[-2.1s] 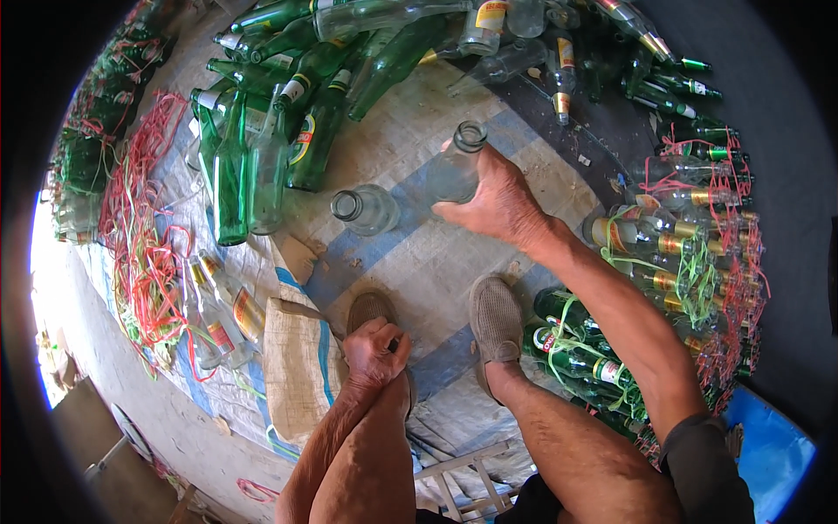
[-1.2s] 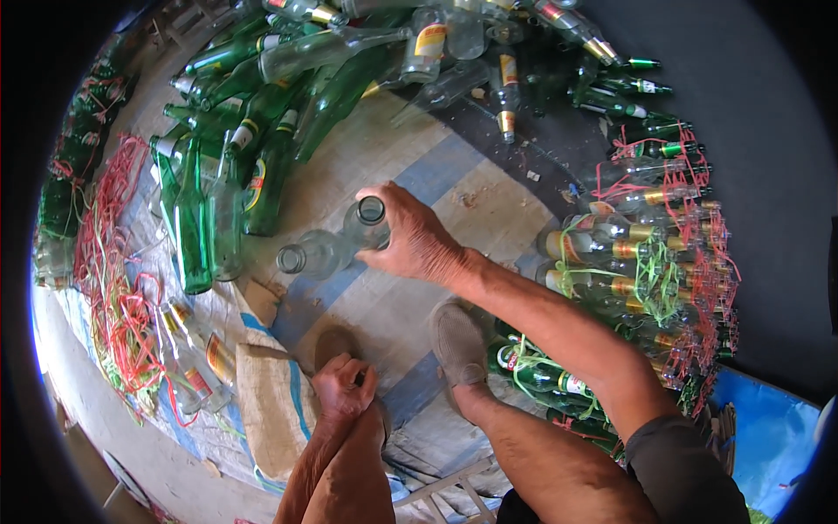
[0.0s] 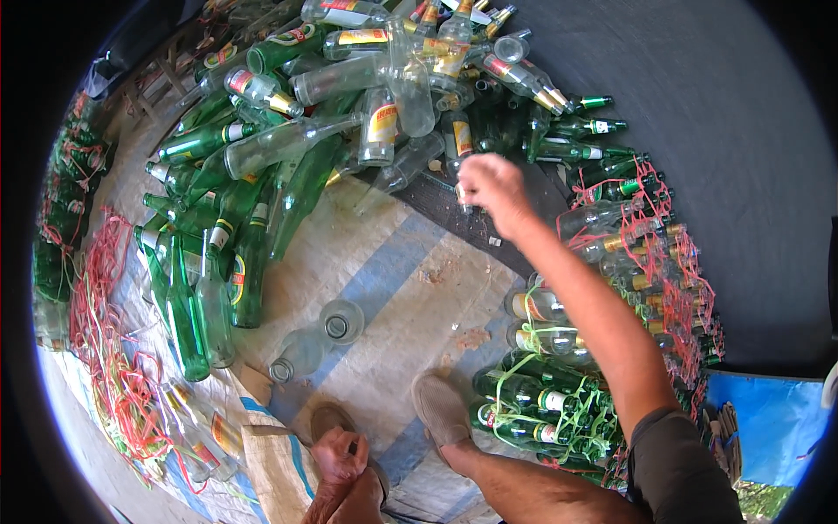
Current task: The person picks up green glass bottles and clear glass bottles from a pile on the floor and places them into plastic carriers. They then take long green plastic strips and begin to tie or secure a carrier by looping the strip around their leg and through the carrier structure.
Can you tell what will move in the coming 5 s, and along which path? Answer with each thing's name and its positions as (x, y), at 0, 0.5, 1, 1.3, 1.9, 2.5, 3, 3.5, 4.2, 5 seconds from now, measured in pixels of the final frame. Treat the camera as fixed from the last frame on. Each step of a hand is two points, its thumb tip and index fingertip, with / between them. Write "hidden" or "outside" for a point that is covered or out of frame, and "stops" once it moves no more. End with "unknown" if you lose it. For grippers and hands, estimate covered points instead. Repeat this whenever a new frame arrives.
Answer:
clear unlabeled glass bottle: (511, 48) (511, 48) (510, 51) (509, 53) (519, 55) (526, 75) (530, 120) (490, 224) (436, 334) (423, 316)
left hand: (365, 443)/(358, 448) (348, 450)/(340, 457) (356, 460)/(344, 463) (332, 450)/(332, 462) (333, 449)/(333, 464) (360, 456)/(354, 460) (357, 442)/(350, 454) (364, 436)/(357, 439) (451, 373)/(443, 357) (386, 420)/(378, 401)
right hand: (464, 165)/(461, 167) (529, 55)/(528, 79) (525, 41)/(523, 60) (519, 41)/(517, 56) (538, 48)/(520, 58) (549, 81)/(527, 86) (564, 137)/(533, 145) (541, 254)/(512, 266) (471, 401)/(462, 376) (426, 328)/(433, 299)

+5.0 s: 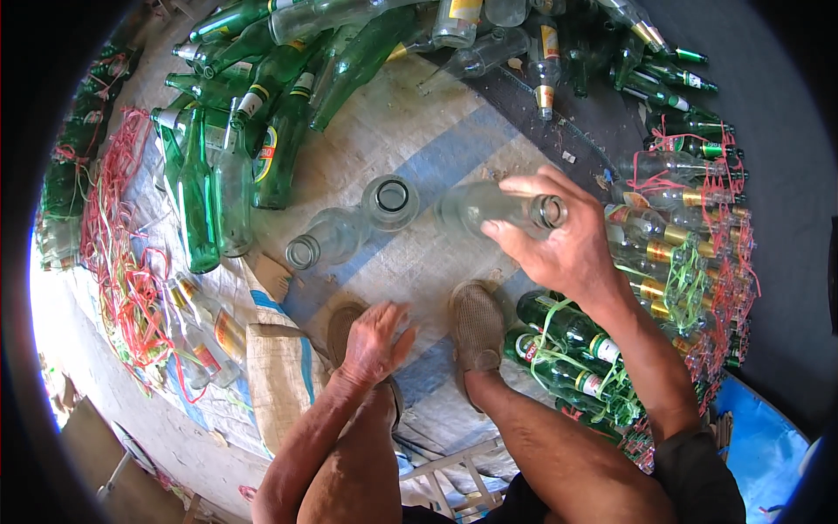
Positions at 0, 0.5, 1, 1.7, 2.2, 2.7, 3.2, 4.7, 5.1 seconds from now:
clear unlabeled glass bottle: (495, 211) (451, 186) (448, 178) stops
clear bottle with red label and gold foil neck: (628, 16) (628, 16) (628, 16) (628, 16) (616, 6) (614, 7) (610, 3) (647, 13) (645, 99)
clear bottle with orange label and gold foil neck: hidden hidden (636, 7) (636, 7) (636, 7) (635, 6) (637, 8) (687, 66) (689, 132)
left hand: (412, 332)/(408, 310) (403, 341)/(403, 334) (401, 338)/(402, 333) (401, 345)/(399, 340) (404, 352)/(398, 348) (405, 357)/(397, 352) (405, 357)/(397, 353) (404, 347)/(399, 342) (403, 344)/(399, 340)
right hand: (493, 228)/(509, 193) (448, 208)/(462, 173) (437, 212)/(448, 170) (623, 82)/(635, 67) (639, 53)/(654, 41) (635, 46)/(648, 40) (634, 43)/(643, 35) (694, 46)/(700, 49) (697, 127)/(703, 123)

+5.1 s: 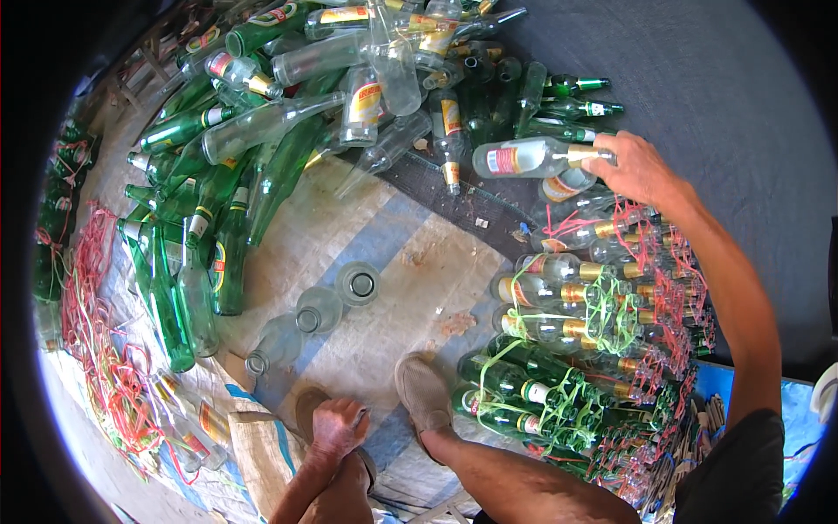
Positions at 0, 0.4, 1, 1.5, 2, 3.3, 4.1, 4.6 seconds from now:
clear bottle with red label and gold foil neck: (530, 159) (507, 210) (436, 272) (418, 305) (383, 381) (353, 382) (313, 382) (315, 374)
clear bottle with orange label and gold foil neck: (571, 181) (566, 238) (507, 251) (460, 262) (429, 317) (415, 317) (442, 328) (452, 317)
left hand: (364, 416)/(360, 413) (365, 415)/(359, 412) (365, 413)/(359, 410) (368, 415)/(363, 403) (415, 389)/(406, 347) (350, 397)/(341, 370) (322, 395)/(299, 372) (328, 384)/(301, 361)
right hand: (593, 162)/(601, 155) (572, 216)/(580, 203) (481, 267)/(493, 244) (473, 301)/(484, 277) (438, 380)/(448, 356) (414, 359)/(424, 340) (426, 362)/(432, 330) (436, 349)/(446, 321)

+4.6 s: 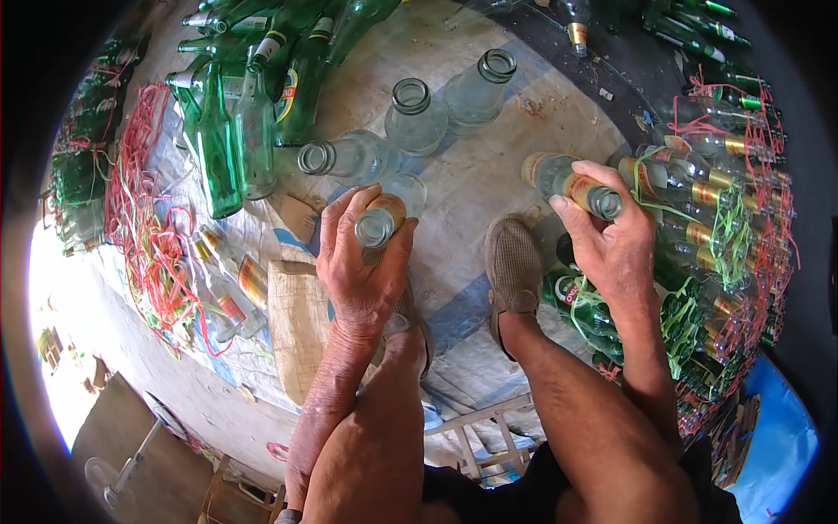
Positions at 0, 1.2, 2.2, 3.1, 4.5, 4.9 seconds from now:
clear bottle with red label and gold foil neck: (392, 208) (388, 214) (392, 218) (405, 230) (410, 261) (408, 277)
clear bottle with orange label and gold foil neck: (566, 182) (464, 170) (450, 173) stops
left hand: (405, 229)/(376, 190) (402, 244)/(357, 203) (415, 267)/(393, 246) (412, 270)/(398, 259) (400, 268)/(396, 251) (402, 274)/(406, 264)
right hand: (556, 202)/(574, 170) (454, 197)/(468, 158) (462, 218)/(456, 150) outside unknown

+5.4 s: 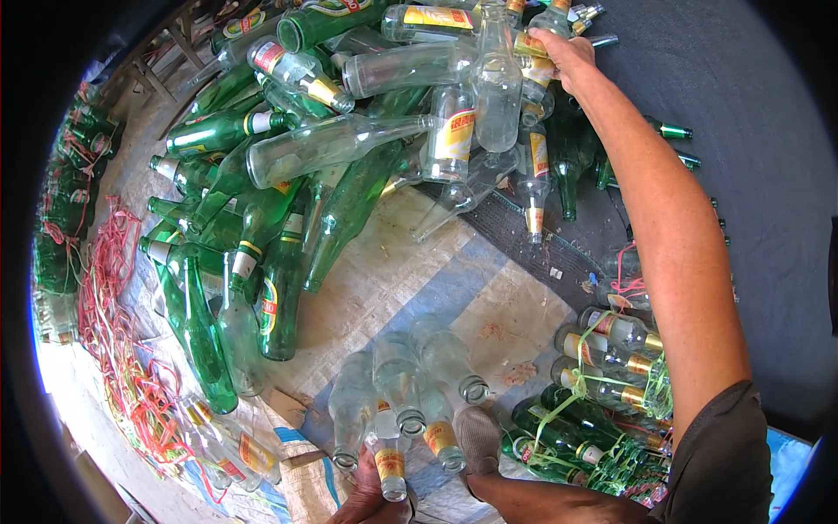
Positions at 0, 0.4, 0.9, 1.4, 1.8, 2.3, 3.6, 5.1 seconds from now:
clear bottle with red label and gold foil neck: (386, 445) (386, 445) (381, 437) (383, 425) (384, 405) (378, 397) (379, 399) (384, 407)
clear bottle with yellow label and gold foil neck: (545, 42) (565, 42) (585, 61) (631, 67) (622, 216) (518, 382) (475, 383) (477, 384)
right hand: (530, 30)/(543, 42) (552, 32)/(567, 52) (591, 41)/(610, 54) (625, 54)/(646, 62) (623, 219)/(637, 189) (506, 384)/(520, 338) (472, 384)/(471, 346) (541, 220)/(546, 203)

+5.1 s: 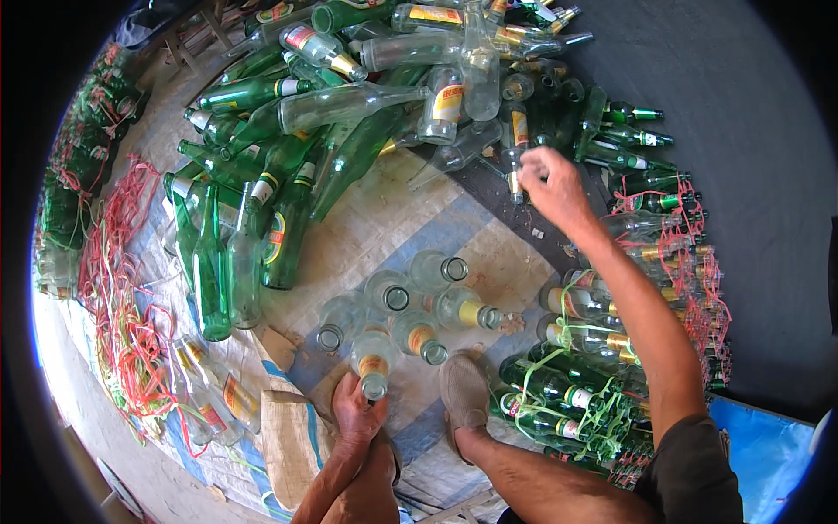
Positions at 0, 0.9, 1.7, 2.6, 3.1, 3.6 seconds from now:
frosty clear glass bottle: (481, 75) (484, 77) (495, 77) (510, 84) (511, 102) (512, 105)
right hand: (520, 174)/(525, 161) (473, 16)/(478, 8) (522, 24)/(524, 8) (542, 49)/(557, 39) (546, 62)/(559, 51) (549, 66)/(562, 55)

